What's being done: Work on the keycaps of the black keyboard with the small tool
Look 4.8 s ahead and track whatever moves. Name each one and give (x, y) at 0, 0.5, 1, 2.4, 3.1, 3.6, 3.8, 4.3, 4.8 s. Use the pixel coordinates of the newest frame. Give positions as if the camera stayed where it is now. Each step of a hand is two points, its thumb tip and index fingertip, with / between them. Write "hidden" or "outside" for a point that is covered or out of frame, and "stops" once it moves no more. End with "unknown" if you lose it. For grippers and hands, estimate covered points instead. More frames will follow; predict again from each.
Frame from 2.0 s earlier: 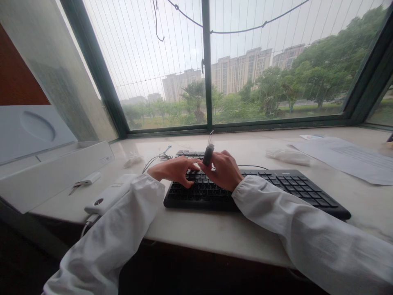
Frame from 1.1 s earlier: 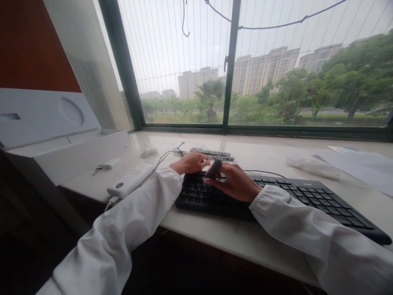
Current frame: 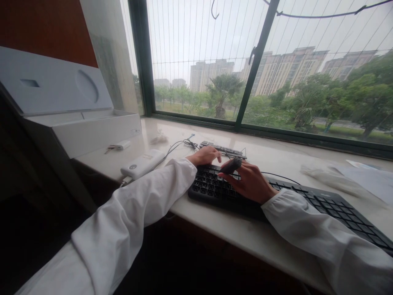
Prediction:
dark keycap puller tool: (231, 166) (228, 170) (230, 167) (229, 167) (224, 171) (229, 166) (228, 166) (224, 165) (227, 173)

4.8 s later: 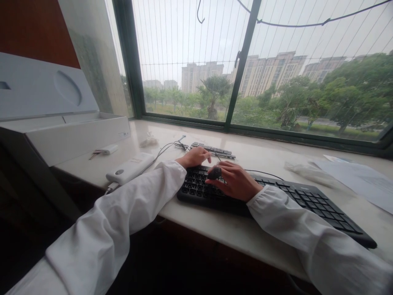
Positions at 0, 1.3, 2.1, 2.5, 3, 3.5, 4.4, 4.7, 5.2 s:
dark keycap puller tool: (214, 173) (217, 158) (217, 155) stops
right hand: (208, 183)/(209, 177) (208, 169)/(211, 165) (207, 164)/(208, 164) (207, 163)/(205, 165) (208, 160)/(209, 169) (208, 160)/(207, 166) (207, 163)/(205, 163) (208, 160)/(207, 167) (208, 160)/(210, 169)

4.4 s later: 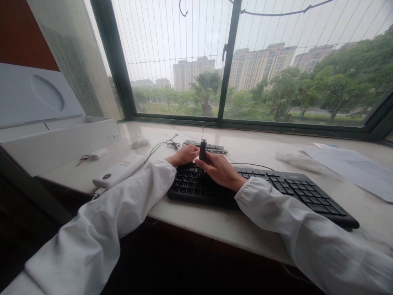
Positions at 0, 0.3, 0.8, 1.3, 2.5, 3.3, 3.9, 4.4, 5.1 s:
dark keycap puller tool: (203, 151) (205, 150) (205, 150) (212, 145) (227, 137) (220, 141) stops
right hand: (196, 160)/(196, 161) (198, 157)/(198, 164) (198, 157)/(201, 166) (206, 147)/(206, 156) (219, 143)/(220, 148) (212, 149)/(215, 152) stops

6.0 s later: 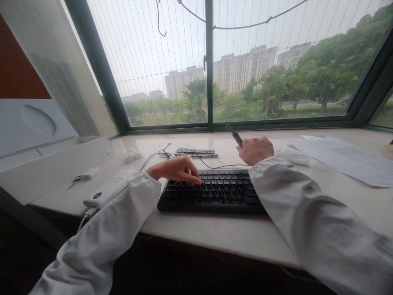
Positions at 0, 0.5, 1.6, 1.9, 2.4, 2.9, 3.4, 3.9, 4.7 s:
dark keycap puller tool: (239, 140) (238, 146) (240, 149) (239, 150) (240, 150) (241, 157) (240, 159) stops
left hand: (201, 186)/(199, 185) (201, 185)/(202, 183) (201, 187)/(209, 189) (206, 195)/(215, 189) (205, 190)/(212, 185) (206, 190)/(207, 188) (189, 178)/(189, 178) (191, 180)/(190, 180) (188, 185)/(190, 180)
right hand: (237, 147)/(244, 148) (238, 152)/(245, 154) (241, 155)/(248, 157) (241, 156)/(247, 157) (241, 156)/(247, 157) (248, 159)/(248, 157) (245, 157)/(247, 155) (203, 162)/(206, 167) (192, 182)/(192, 180)

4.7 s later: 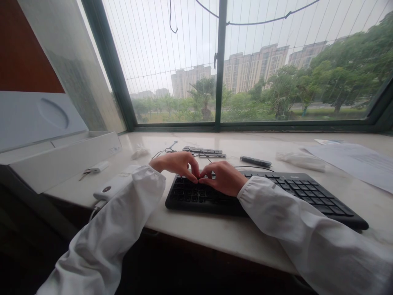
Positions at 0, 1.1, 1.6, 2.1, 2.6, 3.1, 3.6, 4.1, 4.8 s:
dark keycap puller tool: (255, 161) (255, 161) (255, 161) (255, 161) (255, 161) (255, 161) (255, 161) (247, 154) (186, 161)
left hand: (196, 183)/(198, 179) (197, 184)/(198, 180) (197, 184)/(197, 177) (198, 183)/(189, 168) (200, 170)/(189, 163) (198, 158)/(186, 157) (192, 157)/(186, 159) (192, 158)/(188, 160) (195, 162)/(190, 162)
right hand: (200, 181)/(200, 179) (202, 181)/(202, 183) (204, 182)/(201, 186) (203, 183)/(204, 188) (204, 178)/(204, 183) (204, 176)/(204, 179) (247, 148)/(250, 148) (256, 159)/(257, 158) (201, 175)/(205, 168)

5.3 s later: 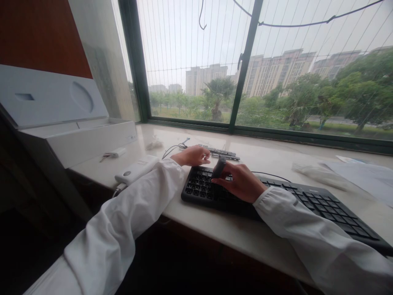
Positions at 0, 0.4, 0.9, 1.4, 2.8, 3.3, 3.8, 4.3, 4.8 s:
left hand: (209, 163)/(204, 162) (209, 164)/(205, 163) (213, 164)/(210, 164) (213, 163)/(211, 166) stops
right hand: (214, 181)/(214, 175) (215, 179)/(215, 174) (214, 180)/(211, 170) (216, 175)/(216, 173) (214, 180)/(213, 172) (215, 179)/(212, 169) (214, 180)/(211, 169) (217, 176)/(216, 172) (213, 178)/(210, 168)

